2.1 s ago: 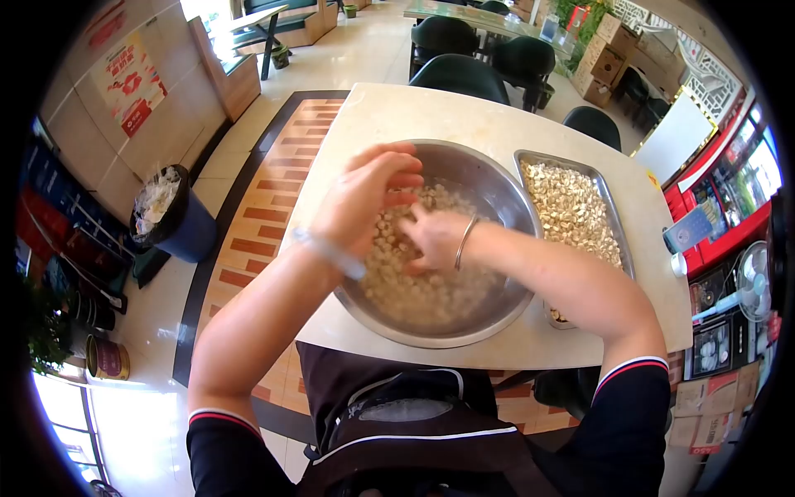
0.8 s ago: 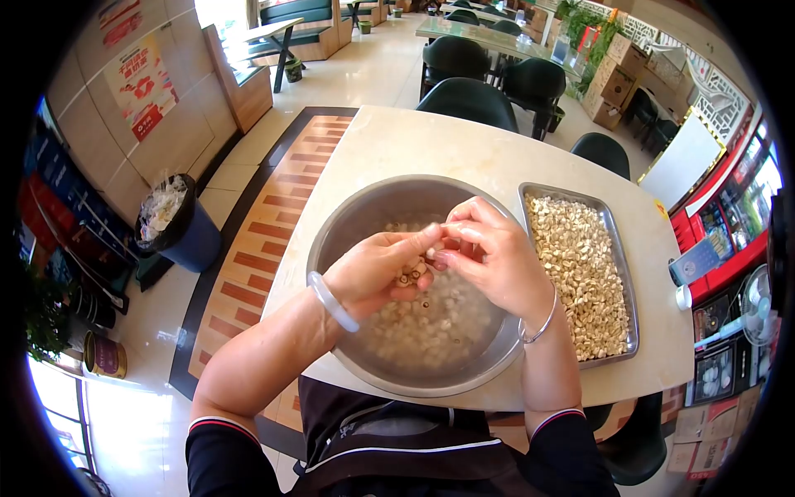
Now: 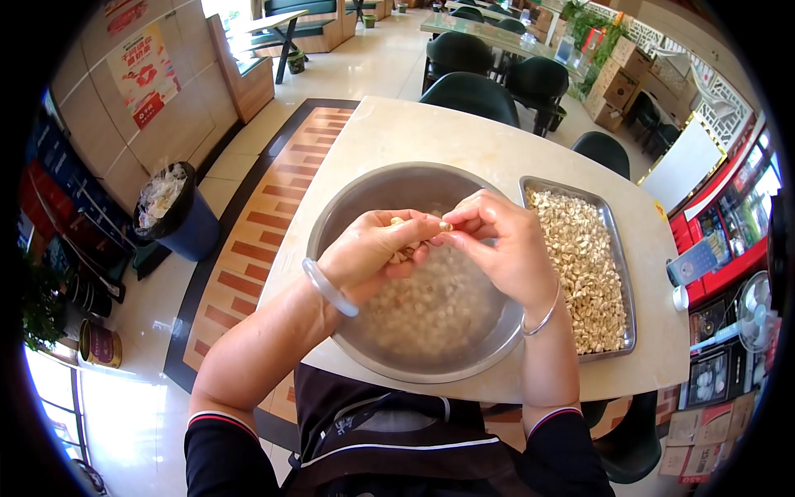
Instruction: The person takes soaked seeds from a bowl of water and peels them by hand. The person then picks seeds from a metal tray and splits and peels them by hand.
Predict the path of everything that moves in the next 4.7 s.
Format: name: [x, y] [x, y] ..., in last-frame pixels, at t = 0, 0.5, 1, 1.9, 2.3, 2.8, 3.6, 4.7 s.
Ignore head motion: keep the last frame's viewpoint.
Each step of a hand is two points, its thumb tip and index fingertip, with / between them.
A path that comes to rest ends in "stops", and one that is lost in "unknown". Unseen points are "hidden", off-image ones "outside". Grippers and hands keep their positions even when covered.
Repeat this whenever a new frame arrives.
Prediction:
handful of pale soaked seeds: [402, 247] [412, 251] [410, 245] [402, 231] [404, 234] [391, 244] [394, 230] [397, 249]
left hand: [436, 221]/[440, 235] [432, 217]/[445, 237] [425, 210]/[449, 218] [434, 216]/[439, 223] [439, 223]/[439, 230] [423, 214]/[423, 219] [425, 214]/[432, 217] [423, 216]/[429, 234]
right hand: [451, 234]/[452, 224] [454, 230]/[450, 217] [446, 245]/[444, 227] [455, 222]/[453, 216] [459, 231]/[455, 229] [447, 221]/[443, 218] [441, 214]/[445, 210] [437, 229]/[423, 216]

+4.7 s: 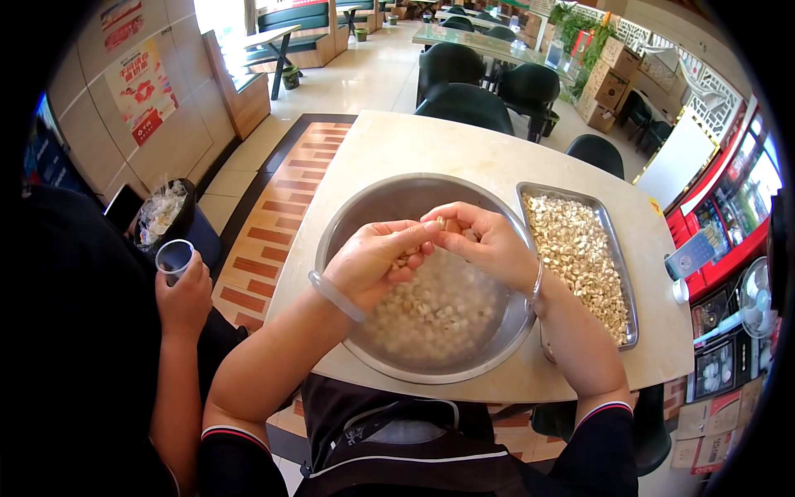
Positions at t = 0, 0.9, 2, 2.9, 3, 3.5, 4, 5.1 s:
right hand: [441, 235]/[427, 223] [447, 240]/[437, 224] [443, 233]/[431, 223] [435, 235]/[431, 232] [448, 221]/[440, 221] [449, 238]/[439, 219] [480, 219]/[472, 217] [450, 231]/[441, 214]

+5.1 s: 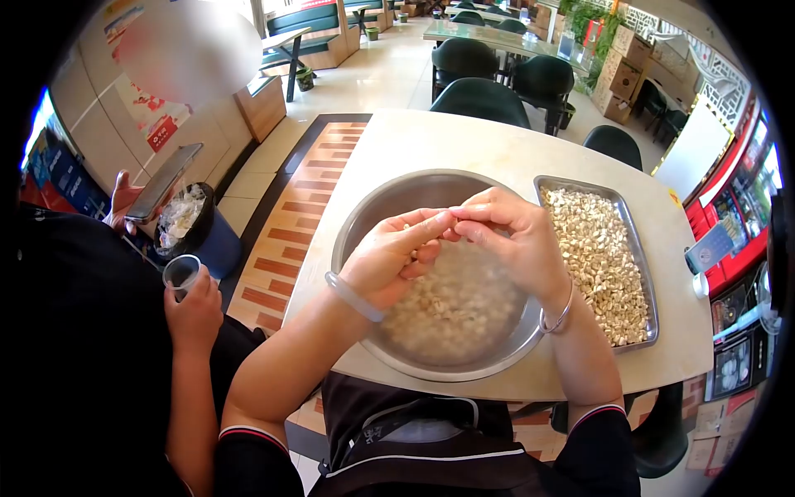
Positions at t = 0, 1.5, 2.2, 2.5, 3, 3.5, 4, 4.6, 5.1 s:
handful of pale soaked seeds: [411, 250] [396, 243] [408, 242] [411, 255] [413, 243] [415, 247] [403, 242] [418, 255] [425, 260]
left hand: [441, 211]/[451, 224] [425, 209]/[440, 200] [447, 231]/[454, 227] [448, 233]/[454, 230] [448, 244]/[453, 241] [458, 235]/[461, 238] [443, 227]/[440, 232] [446, 224]/[450, 235] [430, 208]/[457, 237]
right hand: [464, 227]/[454, 209] [476, 277]/[472, 276] [459, 241]/[456, 225] [461, 247]/[456, 231] [463, 253]/[455, 239] [476, 244]/[471, 232] [474, 248]/[475, 244] [476, 237]/[468, 225] [457, 252]/[456, 238]

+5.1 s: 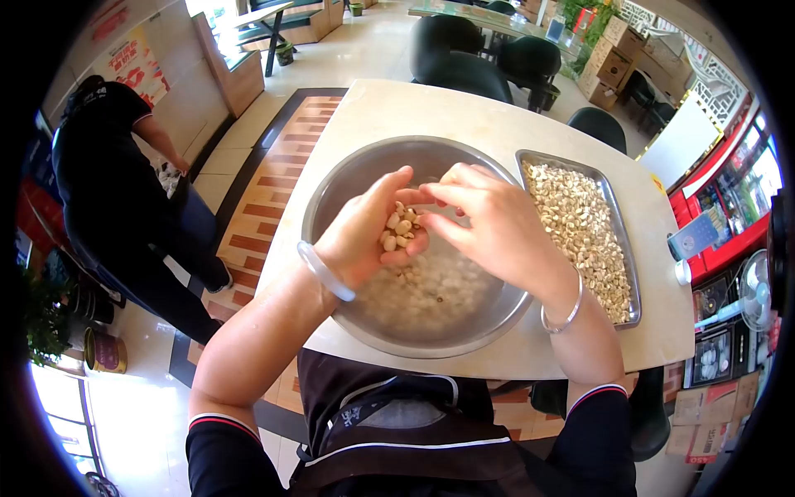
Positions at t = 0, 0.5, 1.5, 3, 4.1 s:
left hand: [406, 172]/[434, 203] [424, 189]/[429, 203] [409, 177]/[421, 196] [421, 178]/[432, 204] [431, 207]/[434, 224]
right hand: [434, 219]/[434, 203] [442, 199]/[440, 192] [420, 211]/[428, 205] [447, 194]/[448, 184] [449, 217]/[446, 204]

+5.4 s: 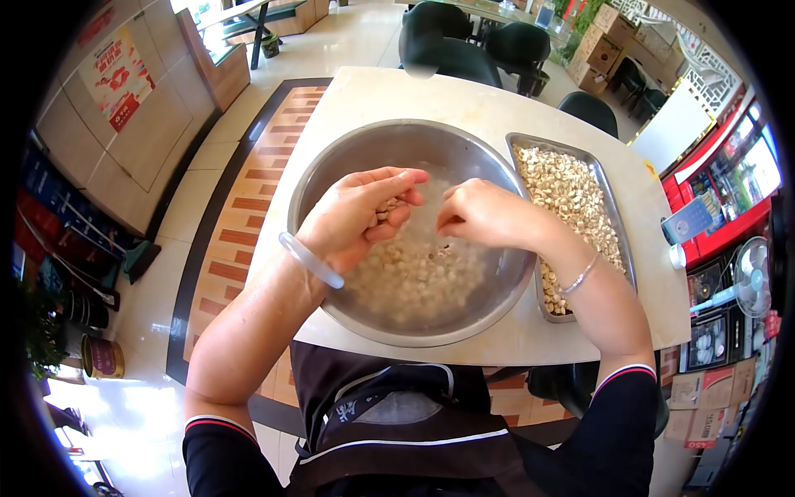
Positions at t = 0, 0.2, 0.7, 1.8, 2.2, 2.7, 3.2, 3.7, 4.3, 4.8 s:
handful of pale soaked seeds: [386, 209] [382, 208] [390, 213] [392, 219] [396, 228] [368, 197] [367, 195] [379, 124] [392, 119] [383, 120]
large round steel bowl: [412, 232] [412, 232] [412, 232] [412, 232] [412, 232] [412, 232] [405, 216] [398, 145] stops
left hand: [412, 177]/[424, 181] [407, 173]/[422, 176] [426, 174]/[437, 174] [432, 190]/[439, 203] [441, 193]/[452, 210] [365, 137]/[403, 150] [360, 161]/[380, 150] [375, 107]/[390, 95] [383, 80]/[419, 91] [403, 79]/[411, 88]
right hand: [450, 228]/[443, 226] [453, 230]/[448, 230] [450, 183]/[438, 175] [498, 184]/[490, 171] [473, 212]/[464, 179] [472, 230]/[460, 214] [382, 176]/[385, 174] [409, 98]/[403, 90] [404, 112]/[403, 101] [418, 89]/[413, 73]

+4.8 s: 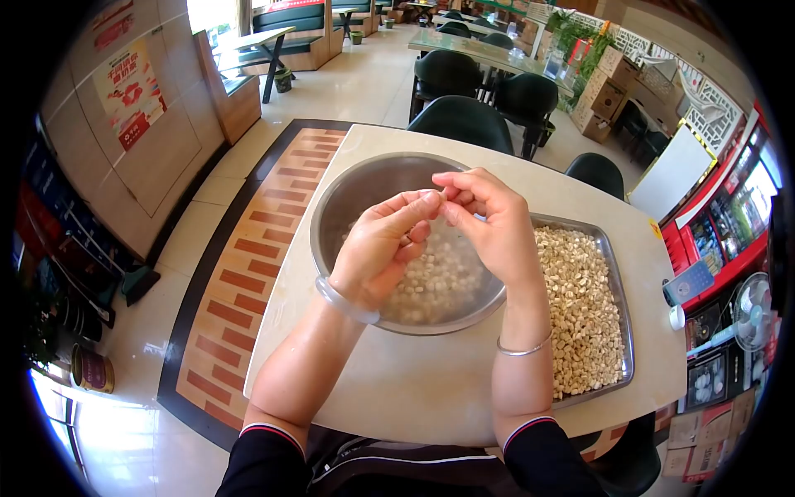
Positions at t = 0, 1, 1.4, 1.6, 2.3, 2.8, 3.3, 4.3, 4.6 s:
handful of pale soaked seeds: [405, 237] [396, 220] [399, 220] [396, 223] [397, 234] [390, 240] [386, 229] [408, 234] [401, 233]
left hand: [429, 191]/[436, 200] [386, 173]/[417, 188] [385, 177]/[428, 182] [387, 182]/[427, 187] [417, 192]/[428, 202] [420, 193]/[433, 206] [404, 183]/[419, 199] [412, 188]/[436, 202] [399, 184]/[430, 198]
right hand: [444, 202]/[440, 182] [469, 177]/[455, 174] [428, 227]/[421, 209] [421, 218]/[416, 206] [443, 198]/[442, 189] [448, 207]/[440, 208] [456, 220]/[455, 203] [443, 209]/[438, 194] [491, 182]/[471, 191]

